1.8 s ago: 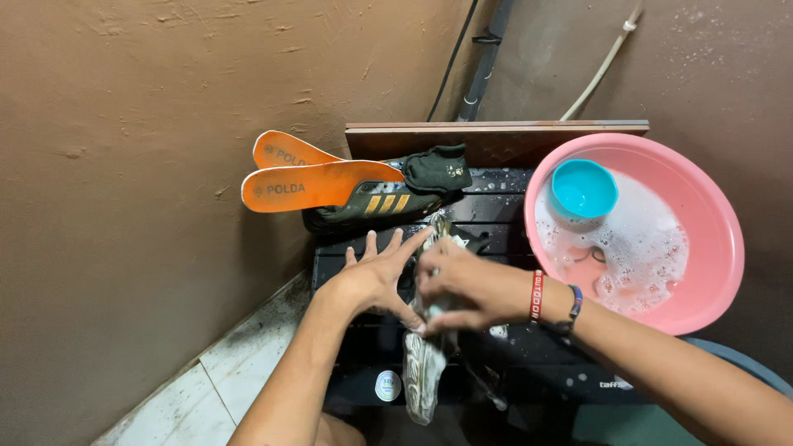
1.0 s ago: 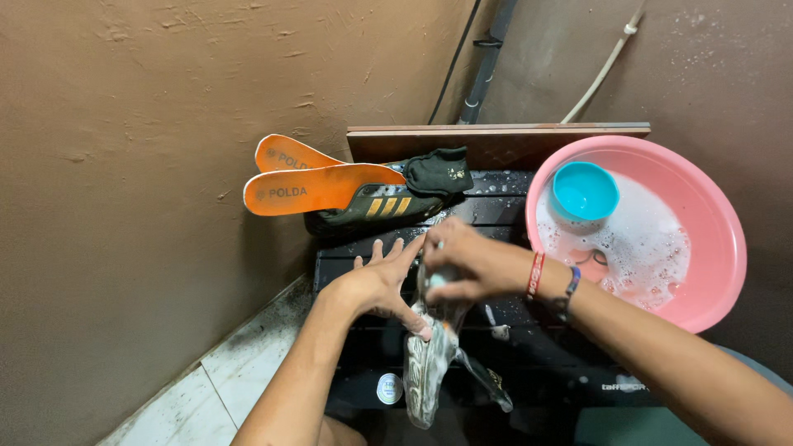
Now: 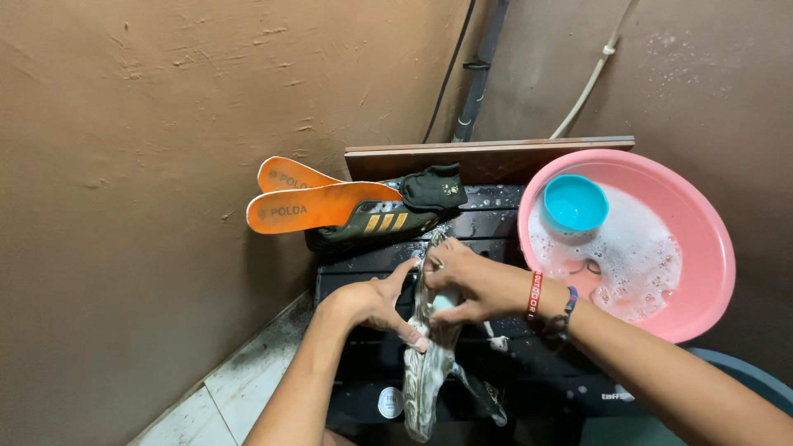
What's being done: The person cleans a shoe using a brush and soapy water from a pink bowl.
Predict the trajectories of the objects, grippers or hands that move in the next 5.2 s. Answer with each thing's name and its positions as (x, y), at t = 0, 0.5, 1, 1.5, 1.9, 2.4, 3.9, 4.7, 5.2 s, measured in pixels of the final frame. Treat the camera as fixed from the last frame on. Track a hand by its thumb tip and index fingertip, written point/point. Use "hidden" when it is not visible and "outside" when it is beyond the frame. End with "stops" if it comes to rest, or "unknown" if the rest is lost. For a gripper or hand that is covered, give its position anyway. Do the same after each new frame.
soapy dark shoe with olive sole: (434, 339) (435, 332) (441, 333) (447, 259) (448, 242) (449, 243) (432, 239) (459, 262) (447, 287)
pale blue scrub brush: (444, 301) (495, 233) (519, 252) (524, 270) (505, 269) (500, 276) (538, 265) (509, 274) (502, 281)
left hand: (421, 348)/(410, 263) (446, 290)/(408, 231) (460, 287)/(431, 230) (472, 269)/(422, 214) (468, 279)/(446, 233) (466, 283)/(429, 233) (432, 285)/(371, 191) (424, 285)/(427, 224) (416, 293)/(430, 214)
right hand: (431, 315)/(426, 306) (487, 234)/(506, 234) (518, 220)/(519, 249) (546, 241)/(529, 251) (496, 257)/(501, 268) (484, 265)/(493, 270) (553, 241)/(541, 270) (495, 265)/(498, 266) (489, 268)/(486, 275)

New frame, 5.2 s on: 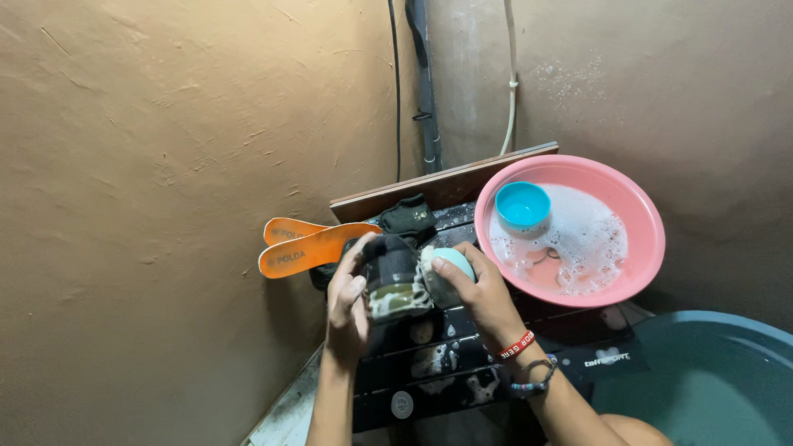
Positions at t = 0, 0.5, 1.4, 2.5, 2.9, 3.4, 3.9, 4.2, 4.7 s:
soapy dark shoe with olive sole: (394, 275) (394, 294) (395, 305) (396, 302) (397, 295) (390, 286) (400, 284) (405, 282) (424, 306)
pale blue scrub brush: (447, 269) (446, 276) (435, 286) (432, 300) (476, 263) (563, 246) (534, 263) (530, 257) (465, 280)
left hand: (366, 280)/(376, 228) (383, 267)/(379, 274) (375, 272)/(380, 290) (390, 265)/(382, 289) (355, 259)/(359, 284) (336, 260)/(346, 254) (345, 262)/(358, 252) (365, 249)/(366, 260) (412, 262)/(404, 277)
right hand: (433, 260)/(437, 268) (434, 279)/(443, 264) (412, 299)/(433, 279) (416, 320)/(428, 295) (467, 253)/(472, 253) (540, 246)/(561, 238) (528, 277)/(541, 268) (525, 271)/(541, 264) (449, 283)/(480, 279)

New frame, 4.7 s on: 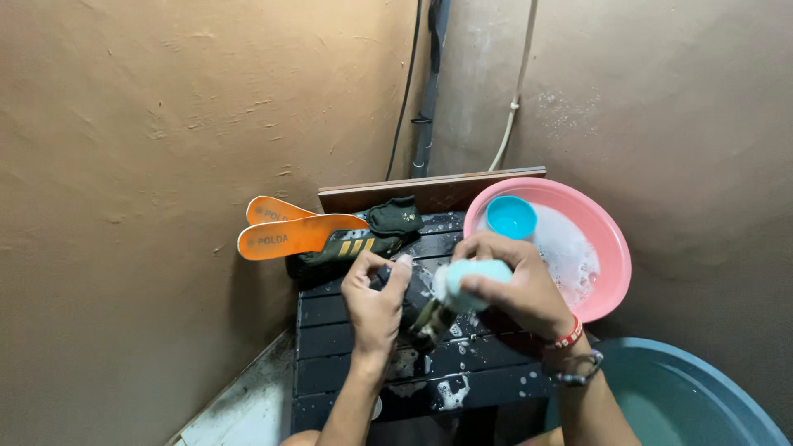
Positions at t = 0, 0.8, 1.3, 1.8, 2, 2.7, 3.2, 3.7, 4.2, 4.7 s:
soapy dark shoe with olive sole: (423, 304) (414, 303) (417, 307) (420, 310) (414, 310) (414, 305) (406, 305) (411, 304) (469, 304) (448, 269)
pale blue scrub brush: (472, 281) (440, 326) (455, 293) (456, 284) (448, 312) (460, 274) (452, 276) (460, 266) (503, 245) (515, 251)
left hand: (415, 258)/(405, 272) (412, 257)/(398, 282) (404, 262)/(390, 283) (401, 264)/(395, 276) (400, 267)/(393, 277) (391, 259)/(376, 282) (385, 260)/(366, 285) (382, 252)/(377, 268) (489, 342)/(470, 264) (464, 301)/(429, 250)
right hand: (457, 282)/(486, 282) (415, 354)/(428, 320) (433, 311)/(449, 283) (437, 283)/(457, 269) (424, 328)/(441, 298) (451, 268)/(458, 267) (445, 265)/(449, 270) (453, 252)/(456, 247) (532, 224)/(515, 228) (498, 256)/(519, 237)

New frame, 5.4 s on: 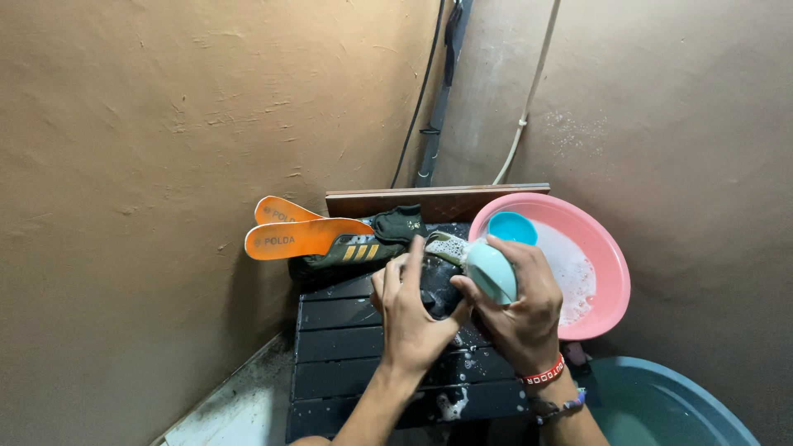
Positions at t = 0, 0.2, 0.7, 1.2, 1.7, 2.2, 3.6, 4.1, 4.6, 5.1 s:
soapy dark shoe with olive sole: (441, 275) (440, 281) (462, 297) (455, 314) (462, 297) (427, 288) (413, 275) (420, 274) (426, 264) (433, 307)
pale blue scrub brush: (488, 271) (478, 282) (497, 259) (469, 279) (492, 244) (456, 284) (449, 292) (472, 257) (432, 304) (456, 278)
left hand: (474, 291)/(418, 235) (475, 300)/(431, 245) (486, 307)/(445, 257) (476, 298)/(448, 261) (475, 315)/(446, 265) (451, 296)/(415, 257) (432, 302)/(394, 246) (434, 298)/(399, 243) (429, 297)/(409, 255) (469, 311)/(415, 258)
right hand: (456, 280)/(490, 239) (449, 291)/(472, 248) (468, 266)/(493, 222) (441, 298)/(446, 250) (462, 248)/(481, 214) (422, 302)/(435, 257) (419, 301)/(435, 268) (444, 260)/(471, 231) (402, 318)/(411, 278) (430, 298)/(438, 255)

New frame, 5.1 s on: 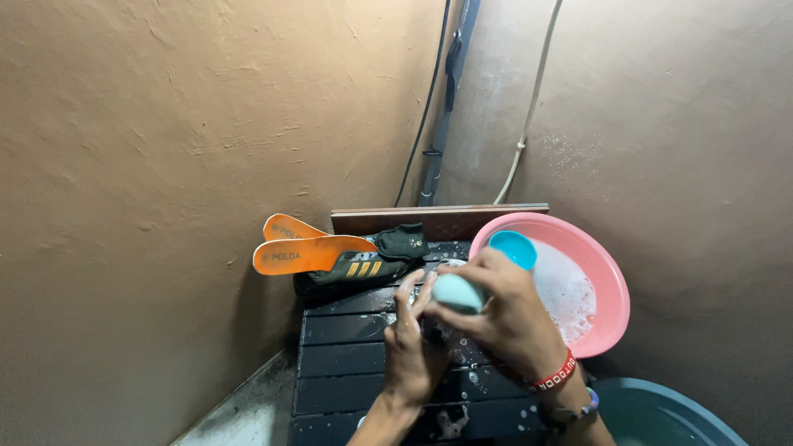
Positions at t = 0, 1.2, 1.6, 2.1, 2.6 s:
soapy dark shoe with olive sole: (434, 322) (440, 315) (415, 293) (415, 287) (413, 280)
pale blue scrub brush: (456, 294) (461, 282) (452, 272) (456, 282) (447, 291)
left hand: (469, 327)/(416, 275) (472, 324)/(415, 274) (446, 309)/(394, 262) (429, 314)/(412, 261) (416, 307)/(404, 257)
right hand: (431, 313)/(438, 271) (435, 290)/(444, 263) (423, 282)/(443, 248) (434, 288)/(454, 254) (429, 296)/(450, 265)

